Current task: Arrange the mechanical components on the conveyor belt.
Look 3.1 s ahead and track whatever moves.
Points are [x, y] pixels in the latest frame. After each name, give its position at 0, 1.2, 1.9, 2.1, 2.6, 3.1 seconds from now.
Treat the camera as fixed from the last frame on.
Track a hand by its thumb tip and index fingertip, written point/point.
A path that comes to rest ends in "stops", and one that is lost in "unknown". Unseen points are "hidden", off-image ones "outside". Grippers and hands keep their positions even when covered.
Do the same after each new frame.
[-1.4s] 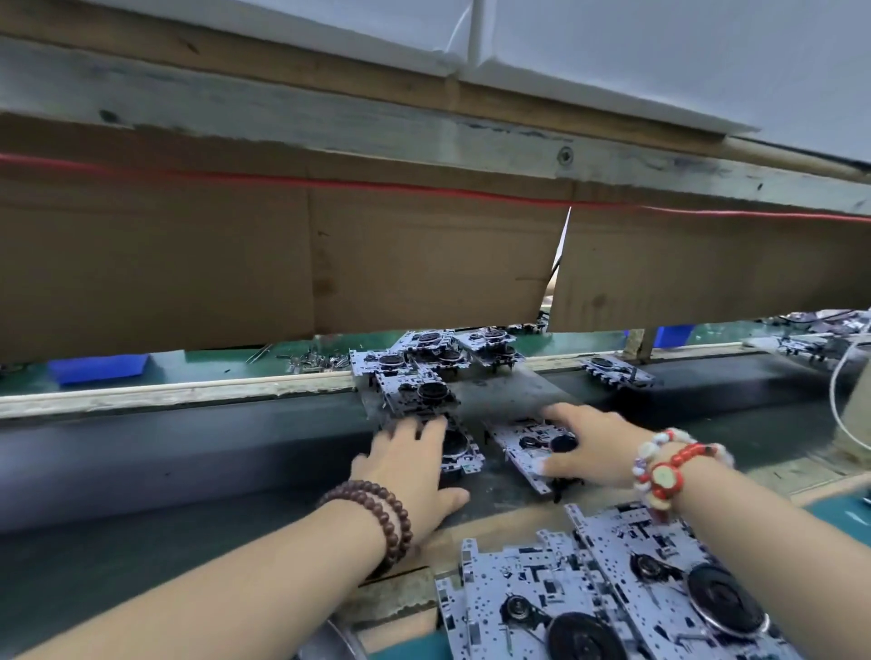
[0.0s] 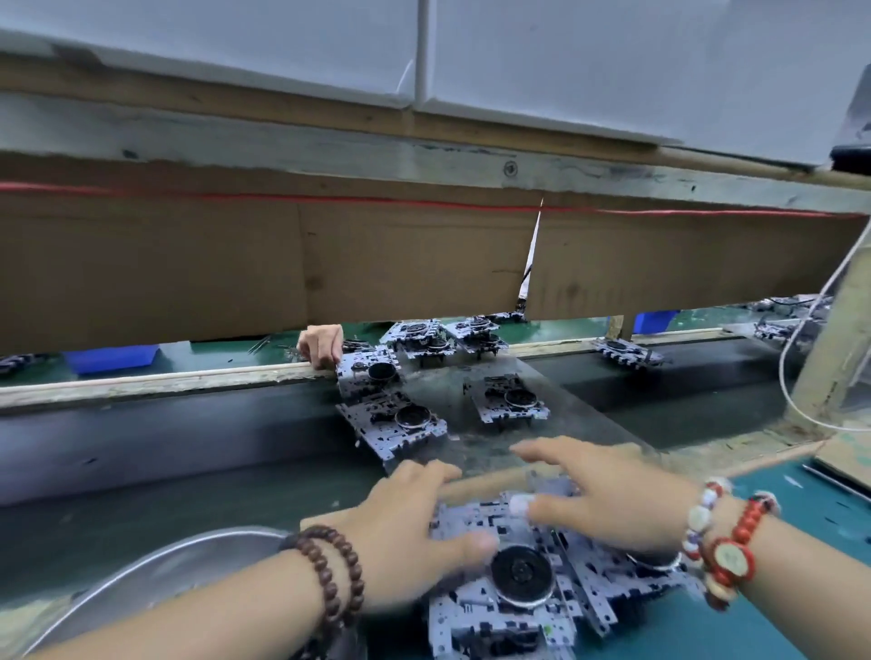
metal cassette mechanism with black flywheel: [501, 572] [514, 549] [511, 560] [487, 540] [482, 473] [448, 486]
left hand: [507, 535]/[477, 457] [519, 599]/[490, 437] [526, 586]/[536, 444] [510, 569]/[508, 431] [492, 508]/[503, 384] [456, 539]/[435, 408]
right hand: [499, 502]/[493, 434] [497, 624]/[474, 448] [494, 651]/[457, 441] [471, 617]/[441, 435] [460, 555]/[450, 368] [460, 533]/[403, 418]

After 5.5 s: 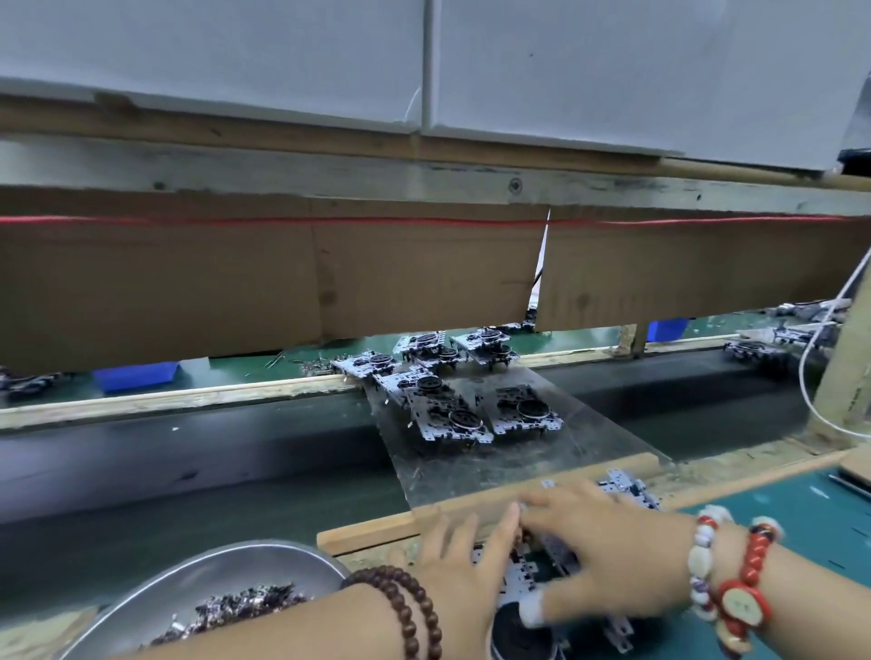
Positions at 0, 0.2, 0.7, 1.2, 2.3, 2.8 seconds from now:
metal cassette mechanism with black flywheel: [514, 612] [510, 612] [532, 611] [477, 477] [435, 546] [435, 546]
metal cassette mechanism with black flywheel: [612, 510] [596, 525] [601, 528] [575, 443] outside hidden
left hand: [516, 656]/[518, 498] [522, 614]/[530, 512] outside/[550, 489] [497, 526]/[482, 407] outside unknown
right hand: [529, 565]/[506, 484] [542, 547]/[560, 428] [567, 567]/[578, 437] [537, 469]/[559, 386] unknown

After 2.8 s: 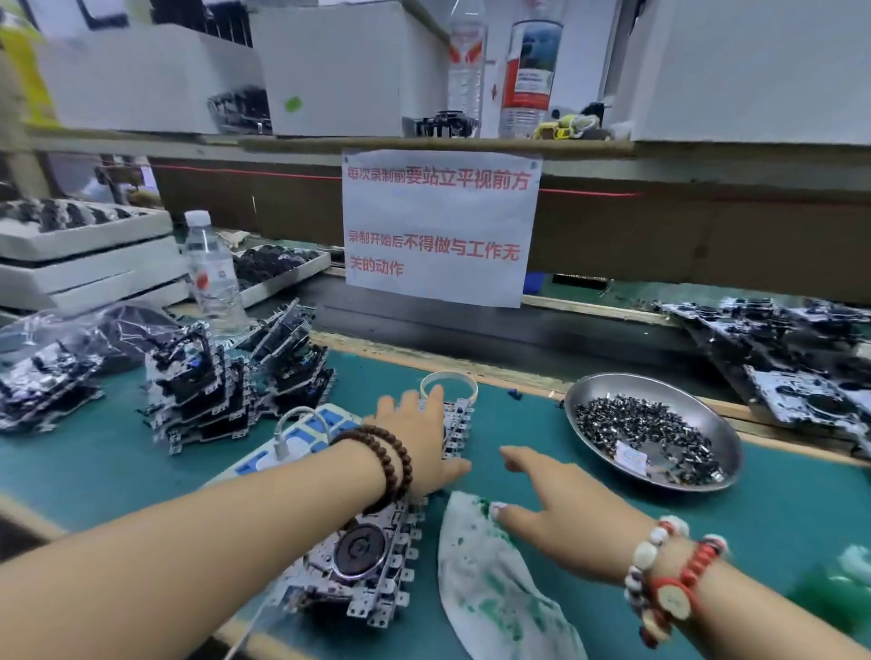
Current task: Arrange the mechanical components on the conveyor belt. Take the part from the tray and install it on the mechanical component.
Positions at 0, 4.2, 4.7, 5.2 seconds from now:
metal cassette mechanism with black flywheel: [433, 438] hidden hidden [651, 582]

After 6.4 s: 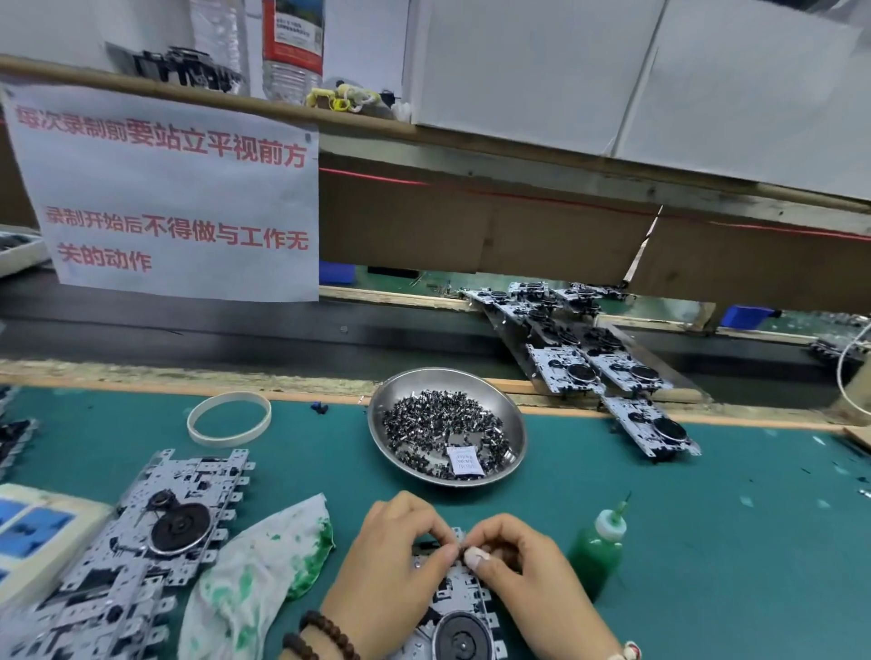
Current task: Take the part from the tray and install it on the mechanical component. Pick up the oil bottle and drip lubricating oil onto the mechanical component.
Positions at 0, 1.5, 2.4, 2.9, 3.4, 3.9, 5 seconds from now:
metal cassette mechanism with black flywheel: [449, 615] [451, 619] [454, 631] [445, 633] [442, 628] [451, 627] [457, 616]
green oil squeeze bottle: [596, 551] [596, 551] [596, 551] [596, 551] [596, 551] [590, 550] [557, 522]
left hand: [465, 532]/[463, 546] [454, 542]/[456, 552] [459, 551]/[473, 561] [417, 529]/[449, 508] [376, 562]/[380, 569] [409, 585]/[401, 555] [412, 572]/[415, 551]
right hand: [461, 554]/[460, 552] [457, 560]/[460, 559] [459, 552]/[463, 535] [466, 555]/[461, 542] [582, 569]/[607, 571] [557, 560]/[564, 536] [571, 509]/[560, 500]

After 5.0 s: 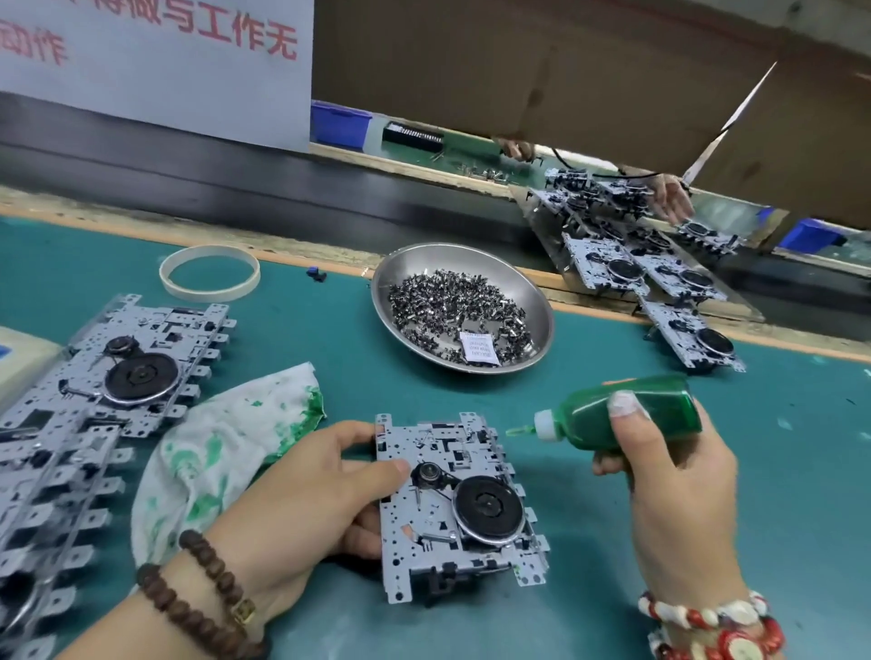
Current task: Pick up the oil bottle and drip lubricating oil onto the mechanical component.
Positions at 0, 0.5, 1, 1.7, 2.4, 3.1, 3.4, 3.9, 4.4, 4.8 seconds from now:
green oil squeeze bottle: [623, 415] [608, 417] [605, 418] [608, 419] [610, 418] [628, 419] [566, 444] [548, 443] stops
right hand: [621, 405]/[604, 396] [603, 400]/[602, 403] [592, 399]/[601, 404] [600, 405]/[602, 405] [605, 402]/[606, 403] [631, 405]/[615, 406] [561, 420]/[541, 438] [552, 429]/[523, 437] [543, 435]/[518, 439] [535, 425]/[515, 432]

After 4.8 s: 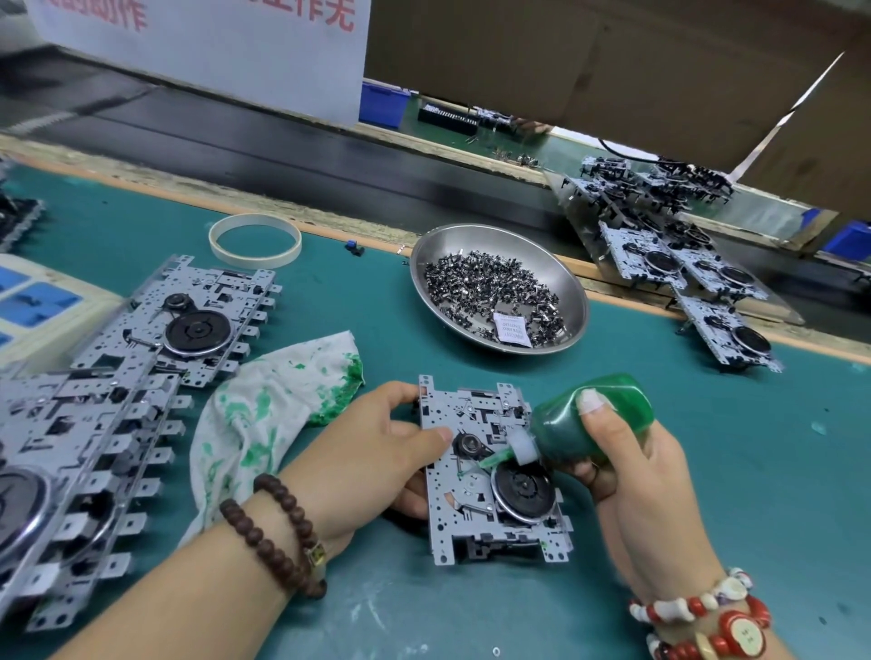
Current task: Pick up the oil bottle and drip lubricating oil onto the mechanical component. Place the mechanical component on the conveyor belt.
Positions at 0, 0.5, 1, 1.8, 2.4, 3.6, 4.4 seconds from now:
metal cassette mechanism with black flywheel: [491, 471] [491, 470] [489, 476] [489, 476] [489, 476] [486, 466] [720, 331]
green oil squeeze bottle: [587, 422] [591, 420] [602, 409] [586, 408] [573, 411] [642, 411] [730, 480]
white rag with green stains: [268, 415] [268, 415] [242, 490] [382, 454] [398, 485] [332, 389] [332, 389]
left hand: [453, 421]/[453, 397] [452, 424]/[452, 401] [345, 318]/[355, 293] [448, 360]/[426, 376] [458, 343]/[463, 387] [454, 453]/[424, 406] [672, 329]/[728, 280]
right hand: [578, 401]/[554, 408] [589, 405]/[565, 410] [624, 391]/[576, 387] [607, 401]/[557, 387] [578, 408]/[556, 396] [615, 442]/[609, 392] outside/[856, 360]

